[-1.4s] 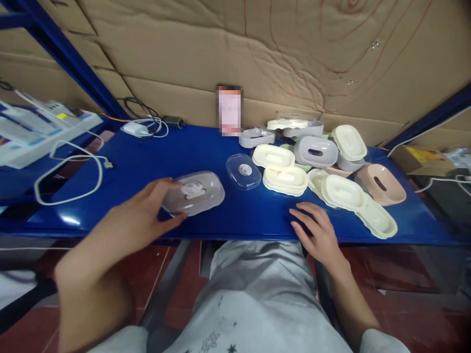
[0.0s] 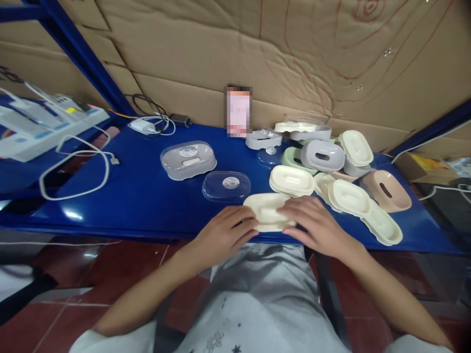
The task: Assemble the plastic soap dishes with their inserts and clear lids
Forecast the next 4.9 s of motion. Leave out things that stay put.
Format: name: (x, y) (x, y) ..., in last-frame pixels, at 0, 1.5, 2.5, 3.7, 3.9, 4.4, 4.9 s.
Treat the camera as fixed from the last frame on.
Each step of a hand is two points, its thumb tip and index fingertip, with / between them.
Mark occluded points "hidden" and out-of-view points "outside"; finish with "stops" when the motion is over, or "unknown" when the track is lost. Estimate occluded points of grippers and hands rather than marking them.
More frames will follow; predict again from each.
gray slotted insert: (323, 155) (269, 210) (265, 212) (190, 181) stops
clear lid with sticker: (227, 185) (229, 185) (266, 205) (189, 174) stops
cream soap dish base: (292, 179) (292, 179) (292, 179) (266, 212) (266, 217) stops
pink slotted insert: (386, 190) (386, 190) (386, 190) (386, 190) (386, 190) (386, 190) (396, 191)
cream soap dish base: (350, 196) (350, 196) (350, 196) (350, 196) (350, 196) (345, 187) (289, 180)
left hand: (254, 231)/(259, 226) (230, 209)/(235, 192) (258, 226)/(266, 213) (257, 235)/(262, 227) (251, 236)/(257, 232) stops
right hand: (288, 221)/(279, 208) (276, 234)/(272, 214) (276, 230)/(285, 203) (286, 234)/(276, 223) (322, 220)/(323, 204) (340, 205)/(339, 197) (352, 184)/(358, 170)

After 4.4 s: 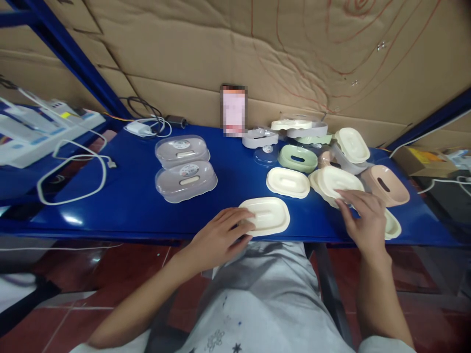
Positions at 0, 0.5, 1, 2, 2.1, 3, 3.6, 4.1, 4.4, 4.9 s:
pink slotted insert: (385, 184) (392, 184) (348, 194) (259, 214) (257, 214) (260, 216) (257, 217) (257, 215) (254, 213) (185, 204)
clear lid with sticker: hidden hidden hidden hidden hidden hidden (259, 207) (258, 209) (254, 207) (183, 197)
cream soap dish base: (341, 182) (286, 178) stops
left hand: (249, 236)/(254, 232) (249, 236)/(253, 231) (250, 236)/(253, 219) (249, 235)/(255, 220) (249, 235)/(256, 221) (247, 234)/(255, 221) (249, 233)/(247, 199) (248, 234)/(252, 207) (243, 231)/(246, 208) (178, 222)/(170, 199)
right hand: (337, 201)/(336, 193) (349, 179)/(355, 165) unknown

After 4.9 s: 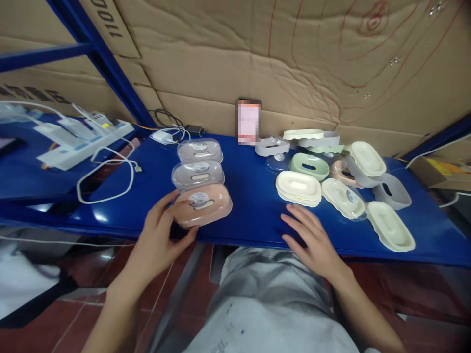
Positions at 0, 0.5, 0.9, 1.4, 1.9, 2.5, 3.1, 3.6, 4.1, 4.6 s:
pink slotted insert: (202, 207) (198, 193) stops
clear lid with sticker: (200, 200) (195, 187) stops
cream soap dish base: (299, 186) (295, 186) (270, 211) (274, 221) (271, 224) hidden hidden hidden hidden hidden
gray slotted insert: (392, 191) (392, 191) (392, 191) (400, 187) (312, 200) (271, 224) stops
clear lid with sticker: (350, 198) (350, 198) (350, 198) (350, 198) (350, 198) (350, 198) (350, 198) (350, 198) (347, 196) (271, 220)
left hand: (194, 224)/(189, 202) (244, 223)/(255, 205) (252, 230)/(259, 229) (252, 236)/(257, 237) (256, 239)/(257, 221) (255, 240)/(262, 229) (257, 240)/(261, 227) (256, 239)/(261, 226) (255, 238)/(261, 229) (259, 242)/(259, 201)
right hand: (288, 236)/(282, 214) (301, 209)/(298, 197) (335, 198)/(331, 186) (396, 190)/(399, 195) (336, 223)/(330, 210) (283, 254)/(276, 236) (282, 253)/(276, 237) (288, 247)/(282, 231) (343, 211)/(350, 197) (285, 247)/(276, 234)

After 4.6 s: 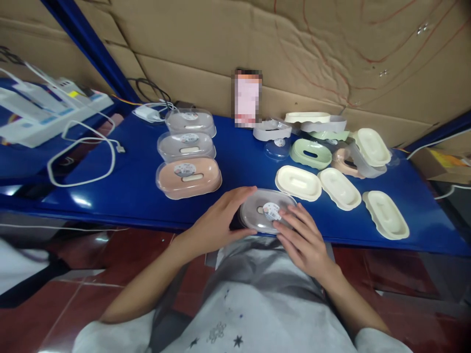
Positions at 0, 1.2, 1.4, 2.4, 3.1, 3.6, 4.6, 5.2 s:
pink slotted insert: (189, 178) (189, 178) (189, 178) (180, 171) (163, 171) stops
clear lid with sticker: (187, 172) (187, 172) (187, 172) (175, 163) (158, 163) stops
gray slotted insert: (267, 213) (218, 218) (196, 212) (243, 185) (225, 142) stops
clear lid with sticker: (269, 209) (215, 213) (195, 207) (244, 180) (224, 135) stops
cream soap dish base: (298, 183) (298, 183) (298, 183) (298, 183) (298, 183) (282, 189) (271, 211) hidden
green slotted insert: (311, 153) (311, 153) (311, 153) (311, 153) (311, 153) (311, 153) (282, 187) (274, 199)
left hand: (256, 231)/(257, 188) (204, 237)/(201, 202) (186, 232)/(179, 199) (207, 197)/(209, 175) (186, 191)/(182, 177) (262, 225)/(273, 204) (257, 216)/(264, 191) (257, 216)/(265, 207)
right hand: (282, 236)/(275, 223) (239, 234)/(216, 227) (227, 232)/(201, 220) (253, 205)/(248, 180) (239, 169)/(238, 140) (299, 212)/(293, 190) (292, 206)/(282, 195) (282, 222)/(268, 212)

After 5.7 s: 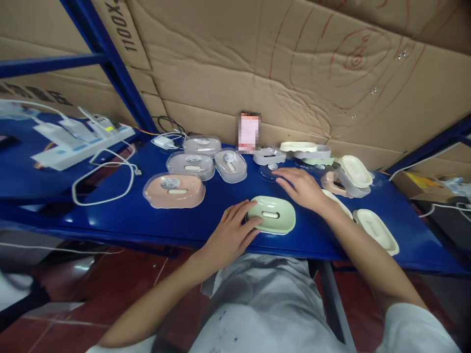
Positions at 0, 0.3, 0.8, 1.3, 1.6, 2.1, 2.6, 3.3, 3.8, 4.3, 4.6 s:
green slotted insert: (271, 215) (271, 213) (271, 214) (271, 213) (271, 214) (272, 215) (262, 214) (271, 219) (274, 220) (251, 211) (226, 194)
clear lid with sticker: hidden hidden hidden (271, 167) (273, 168) (291, 181) (263, 209) (270, 213) (274, 214) (252, 206) (226, 187)
left hand: (256, 229)/(262, 222) (260, 227)/(264, 219) (258, 232)/(264, 222) (257, 232)/(264, 222) (258, 233)/(264, 223) (258, 233)/(263, 222) (259, 232)/(259, 203) (259, 234)/(262, 207) (259, 235)/(263, 208) (254, 230)/(263, 216) (245, 216)/(247, 199)
right hand: (279, 180)/(271, 174) (278, 231)/(269, 205) (279, 174)/(276, 161) (275, 163)/(276, 153) (278, 181)/(275, 158) (278, 199)/(278, 165) (261, 214)/(260, 185) (277, 237)/(272, 211) (278, 240)/(278, 214) (263, 230)/(256, 204) (282, 214)/(285, 188)

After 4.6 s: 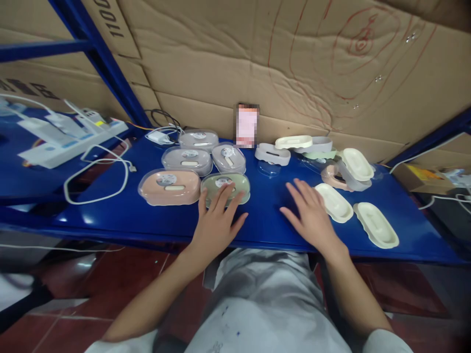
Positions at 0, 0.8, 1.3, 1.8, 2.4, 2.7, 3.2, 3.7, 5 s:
cream soap dish base: (334, 202) (277, 218) (276, 219) (276, 219) (277, 221) (277, 221) hidden hidden hidden
cream soap dish base: (357, 164) (357, 164) (356, 161) (382, 170) (384, 205) stops
gray slotted insert: (353, 180) (353, 180) (353, 180) (353, 180) (354, 173) (347, 182) (275, 216) (277, 216) (276, 220)
clear lid with sticker: hidden (311, 164) (311, 164) (311, 164) (311, 164) (311, 164) (311, 164) (311, 164) (275, 214)
left hand: (245, 212)/(247, 194) (263, 234)/(269, 229) (263, 234)/(269, 230) (263, 234)/(267, 230) (264, 234)/(266, 231) (264, 235)/(271, 223) (265, 237)/(269, 224) (263, 234)/(270, 223) (264, 236)/(268, 207)
right hand: (283, 209)/(286, 183) (352, 215)/(360, 204) (352, 175)/(357, 168) (384, 185)/(392, 184) (356, 187)/(362, 178) (357, 197)/(360, 188) (291, 242)/(281, 231) (311, 176)/(323, 159) (290, 241)/(284, 220)

